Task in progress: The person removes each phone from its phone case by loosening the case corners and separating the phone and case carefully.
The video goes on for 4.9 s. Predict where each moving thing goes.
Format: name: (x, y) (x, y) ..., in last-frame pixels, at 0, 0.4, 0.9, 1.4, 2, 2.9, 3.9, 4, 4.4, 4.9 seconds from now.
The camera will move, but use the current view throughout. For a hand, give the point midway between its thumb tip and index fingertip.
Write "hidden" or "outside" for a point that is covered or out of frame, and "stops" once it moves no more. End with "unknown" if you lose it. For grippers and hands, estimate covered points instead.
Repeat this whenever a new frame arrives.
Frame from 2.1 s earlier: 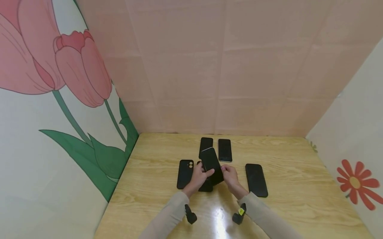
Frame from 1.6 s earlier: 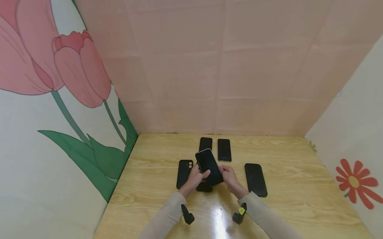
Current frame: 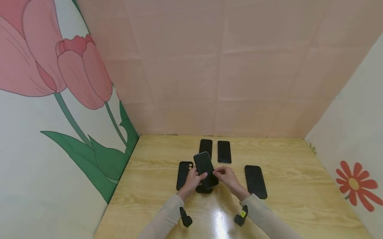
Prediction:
black smartphone with silver edge: (206, 170) (206, 171) (207, 171) (207, 172) (207, 172) (209, 174) (215, 171) (217, 170) (220, 168) (223, 167)
right hand: (222, 172) (222, 173) (222, 174) (222, 174) (223, 174) (224, 178) (231, 175) (232, 175) (236, 172) (238, 171)

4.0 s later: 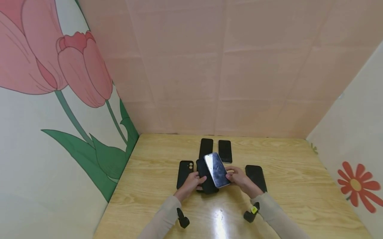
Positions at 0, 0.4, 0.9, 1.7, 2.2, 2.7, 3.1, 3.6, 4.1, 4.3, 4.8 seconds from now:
black smartphone with silver edge: (217, 170) (221, 168) (224, 167) (229, 164) (235, 159) (240, 154) (244, 151) (244, 151) (245, 151) stops
right hand: (232, 175) (237, 172) (239, 171) (244, 168) (250, 164) (254, 159) (257, 155) (258, 153) (259, 154) (260, 154) (263, 154)

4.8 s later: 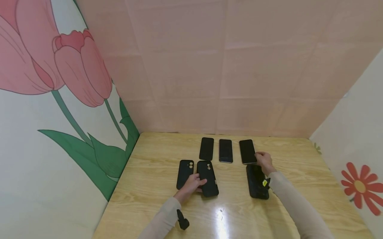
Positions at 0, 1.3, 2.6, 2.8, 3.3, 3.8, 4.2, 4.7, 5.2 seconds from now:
black phone case: (208, 179) (211, 178) (224, 179) stops
left hand: (214, 179) (215, 176) (227, 177) (228, 177) (228, 179) (225, 178) (226, 179) (226, 180) (223, 180)
right hand: (264, 154) (266, 156) (265, 165) (265, 165) (265, 166) (265, 166) (265, 167) (268, 169) (269, 173)

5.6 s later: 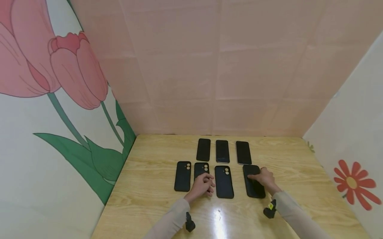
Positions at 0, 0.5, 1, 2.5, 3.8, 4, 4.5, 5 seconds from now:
smartphone in black case: (254, 181) (254, 181) (253, 181) (247, 180) (235, 178) (233, 178) (226, 179) (217, 178)
right hand: (263, 174) (263, 175) (261, 175) (260, 166) (247, 165) (246, 165) (238, 167) (231, 166)

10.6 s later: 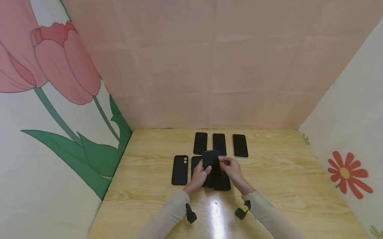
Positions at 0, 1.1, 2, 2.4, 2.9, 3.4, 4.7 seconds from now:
smartphone in black case: (211, 169) (211, 168) (212, 167) (213, 167) (211, 160) (213, 157) (212, 161)
left hand: (217, 165) (217, 162) (217, 162) (217, 163) (216, 157) stops

